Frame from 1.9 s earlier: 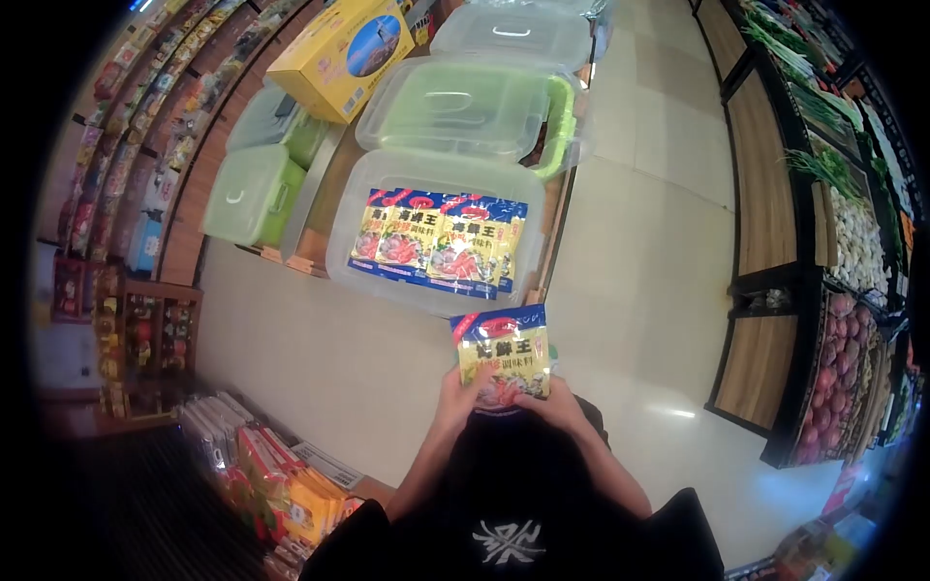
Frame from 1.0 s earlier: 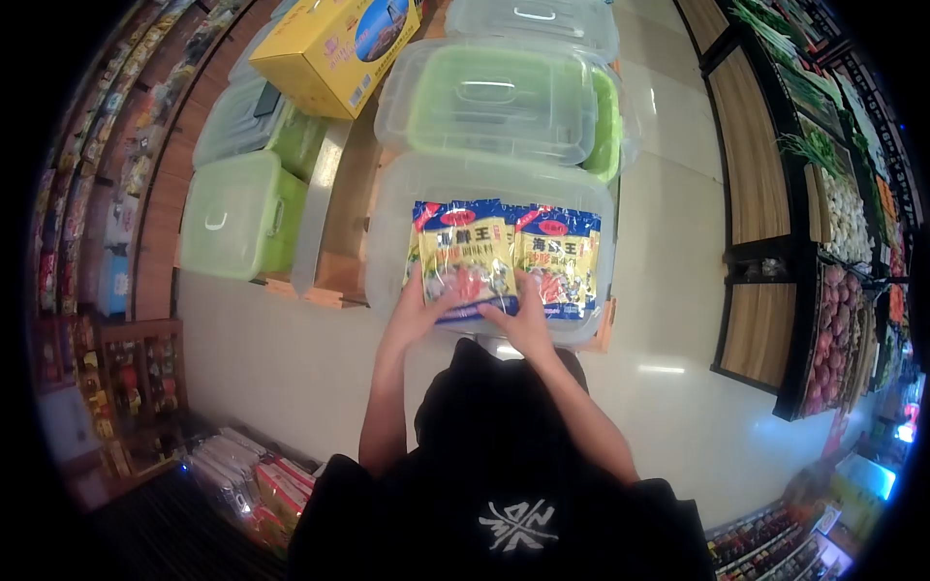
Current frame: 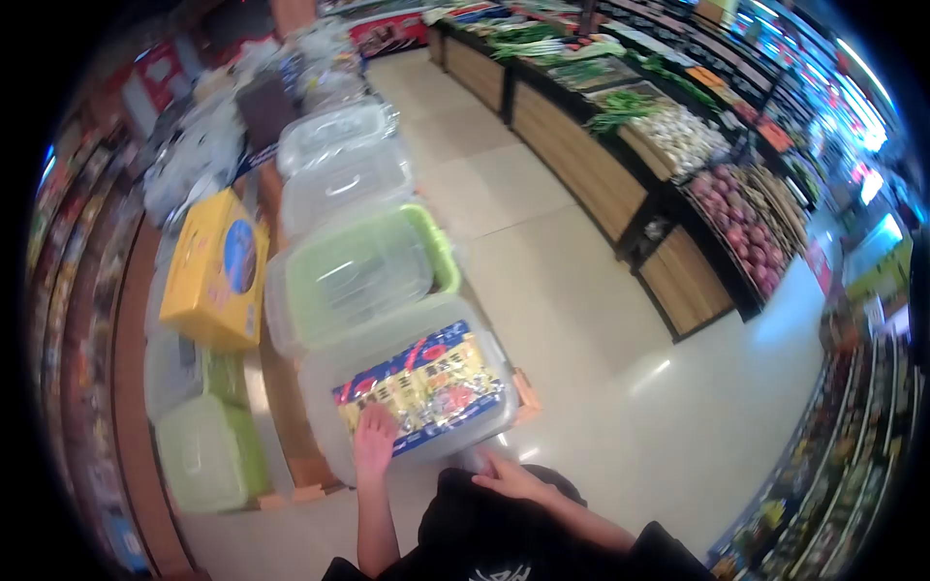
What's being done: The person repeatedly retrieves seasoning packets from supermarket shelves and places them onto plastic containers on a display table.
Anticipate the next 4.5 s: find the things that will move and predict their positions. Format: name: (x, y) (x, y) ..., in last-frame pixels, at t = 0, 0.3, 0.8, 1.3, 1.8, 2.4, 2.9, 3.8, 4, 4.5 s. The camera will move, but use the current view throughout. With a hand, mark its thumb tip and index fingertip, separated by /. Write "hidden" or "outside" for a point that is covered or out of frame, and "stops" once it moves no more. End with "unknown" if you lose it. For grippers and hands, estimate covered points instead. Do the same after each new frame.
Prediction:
blue and yellow seasoning packet: (373, 411) (407, 426) (458, 457) hidden hidden hidden hidden hidden hidden hidden
left hand: (356, 417)/(368, 403) (415, 425)/(425, 415) (608, 535)/(613, 524) (700, 550)/(717, 545) (692, 555)/(696, 560) (754, 547)/(754, 546) (820, 536)/(826, 535) (846, 524)/(848, 526) (812, 550)/(815, 550) (827, 536)/(828, 536)
right hand: (476, 480)/(479, 451) (542, 493)/(546, 469) (650, 528)/(652, 515) (663, 576)/(665, 568) outside/(707, 578) (755, 564)/(762, 561) (767, 559)/(771, 558) (779, 573)/(782, 569) (780, 569)/(782, 567) (805, 558)/(806, 558)

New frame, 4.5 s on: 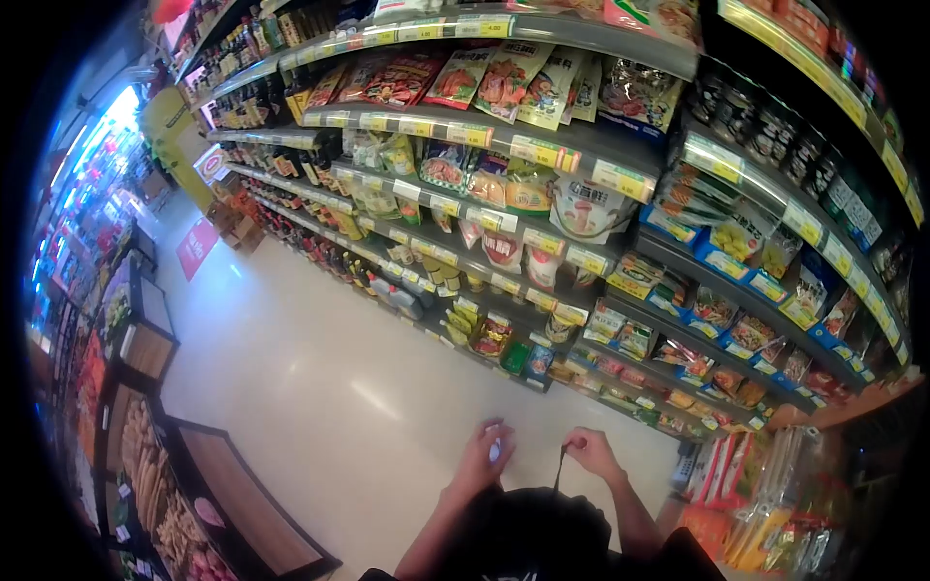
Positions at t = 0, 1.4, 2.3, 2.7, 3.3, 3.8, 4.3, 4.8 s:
blue and yellow seasoning packet: (636, 94) (622, 95) (453, 361) (480, 397) (553, 413) (576, 464) (563, 559) outside
left hand: (512, 445)/(510, 431) (584, 85)/(593, 92) (440, 399)/(451, 393) (470, 414)/(479, 411) (551, 425)/(549, 417) (557, 479)/(573, 465) (572, 579)/(567, 572) outside
right hand: (568, 449)/(568, 445) (621, 94)/(636, 106) (465, 381)/(464, 378) (488, 391)/(484, 394) (568, 412)/(555, 411) (587, 456)/(574, 459) (611, 549)/(579, 540) outside

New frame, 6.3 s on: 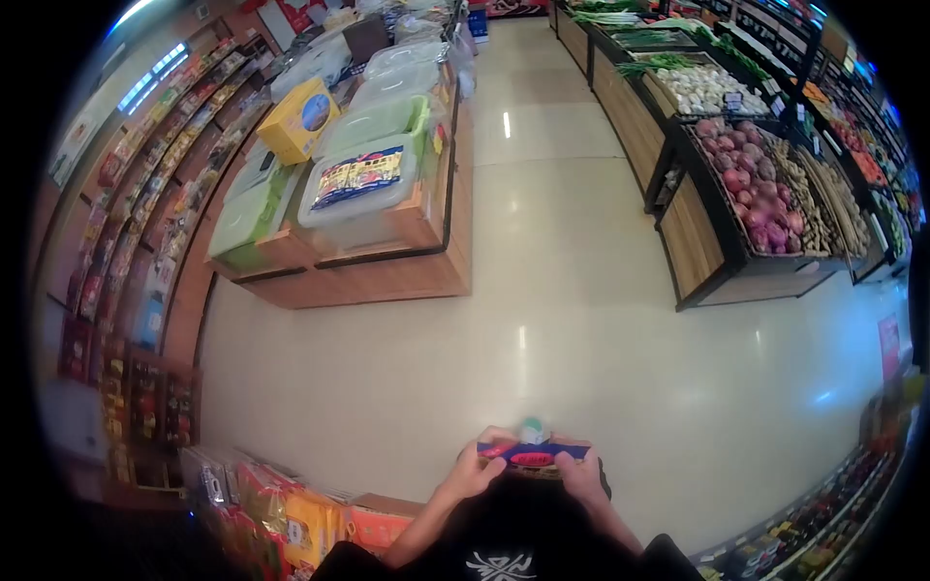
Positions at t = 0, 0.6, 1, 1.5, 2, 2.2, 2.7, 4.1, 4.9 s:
blue and yellow seasoning packet: (533, 456) (488, 380) (456, 288) (469, 229) (459, 222) (450, 203) (403, 198) (356, 180) (356, 181)
left hand: (504, 450)/(513, 449) (454, 349)/(461, 360) (419, 257)/(428, 262) (440, 225)/(445, 223) (446, 208)/(452, 213) (439, 192)/(443, 193) (384, 189)/(389, 190) (341, 164)/(350, 169) (371, 231)/(382, 228)
right hand: (553, 453)/(546, 447) (490, 359)/(500, 361) (455, 248)/(461, 263) (475, 178)/(468, 189) (457, 194)/(457, 198) (448, 182)/(446, 185) (391, 185)/(393, 187) (350, 178)/(365, 160) (395, 226)/(414, 221)

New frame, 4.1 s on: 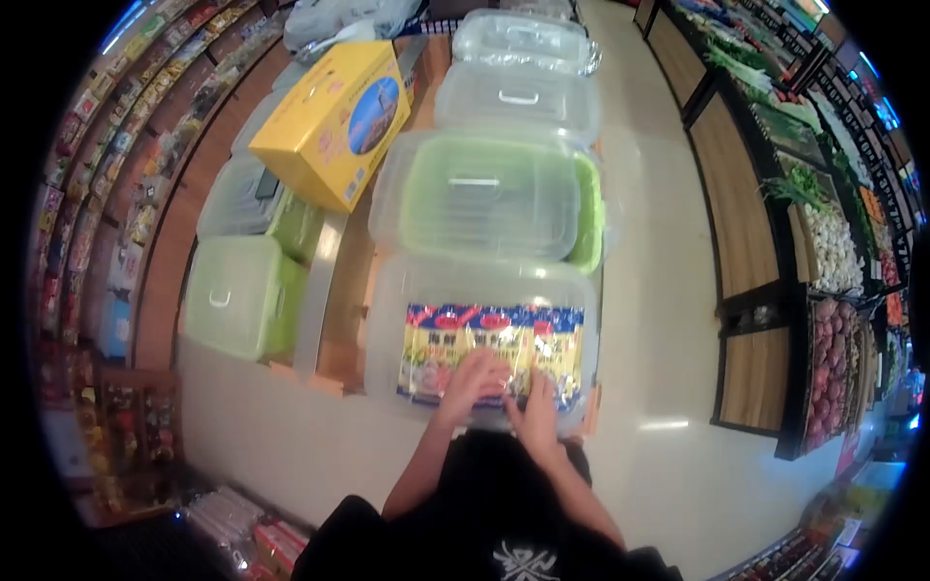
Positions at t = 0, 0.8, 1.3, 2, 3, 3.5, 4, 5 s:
left hand: (486, 357)/(492, 352) (538, 489)/(557, 490) (549, 560)/(559, 554) outside unknown
right hand: (508, 399)/(538, 366) (584, 503)/(604, 491) (574, 577)/(586, 566) outside outside unknown

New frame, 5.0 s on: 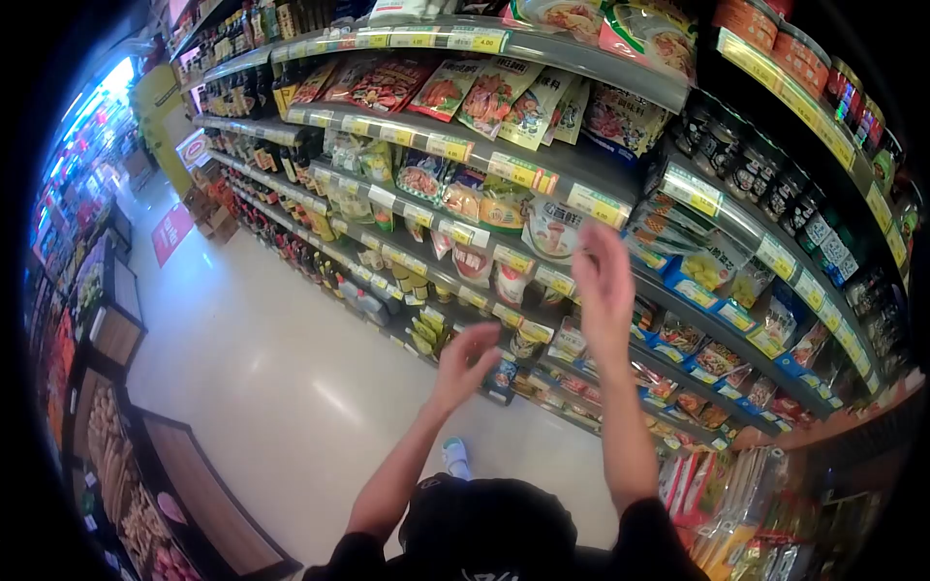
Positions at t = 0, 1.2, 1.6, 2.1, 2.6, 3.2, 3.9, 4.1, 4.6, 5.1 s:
blue and yellow seasoning packet: (625, 119) (600, 111) (574, 110) (439, 344) (403, 390) (488, 436) (524, 549) outside outside hidden
left hand: (497, 353)/(495, 333) (569, 100)/(584, 118) (542, 123)/(542, 118) (441, 389)/(447, 384) (424, 427)/(428, 422) (495, 467)/(509, 466) (520, 548)/(521, 538) outside outside outside
right hand: (579, 264)/(594, 231) (601, 120)/(615, 128) (600, 118)/(598, 122) (464, 380)/(460, 373) (448, 420)/(442, 414) (509, 440)/(501, 436) (536, 542)/(519, 539) outside outside outside

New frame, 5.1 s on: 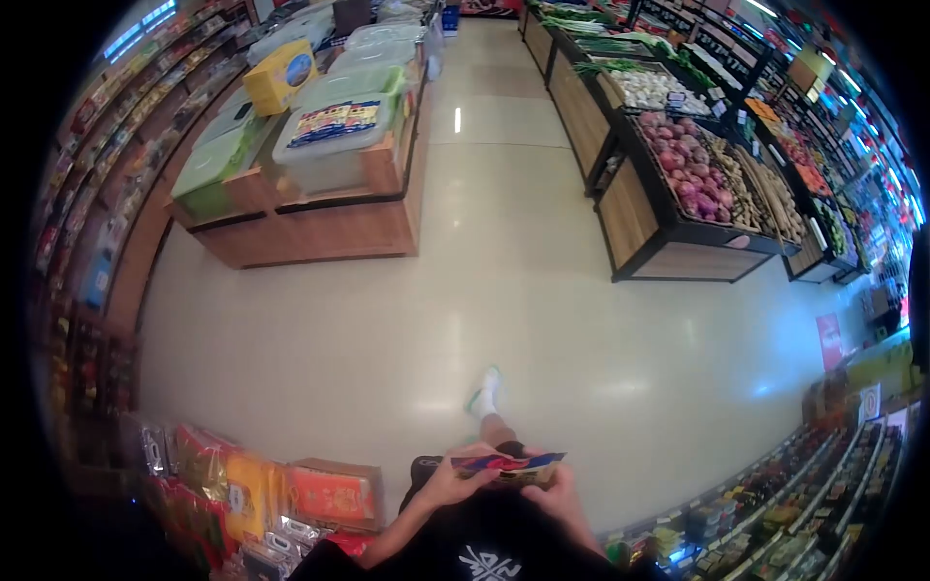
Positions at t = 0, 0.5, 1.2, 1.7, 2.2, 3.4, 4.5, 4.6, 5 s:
blue and yellow seasoning packet: (507, 468) (484, 361) (458, 233) (429, 170) (392, 142) (381, 108) (320, 116) (319, 119) (314, 106)
left hand: (499, 471)/(504, 458) (468, 344)/(472, 339) (433, 228)/(442, 233) (411, 168)/(421, 174) (384, 145)/(385, 149) (375, 109)/(376, 112) (307, 127)/(310, 130) (307, 129)/(309, 133) (307, 114)/(304, 108)
right hand: (522, 478)/(524, 471) (502, 364)/(503, 363) (473, 220)/(470, 225) (448, 156)/(445, 164) (400, 130)/(399, 135) (384, 112)/(384, 117) (324, 111)/(336, 111) (320, 119)/(335, 111) (315, 123)/(325, 114)

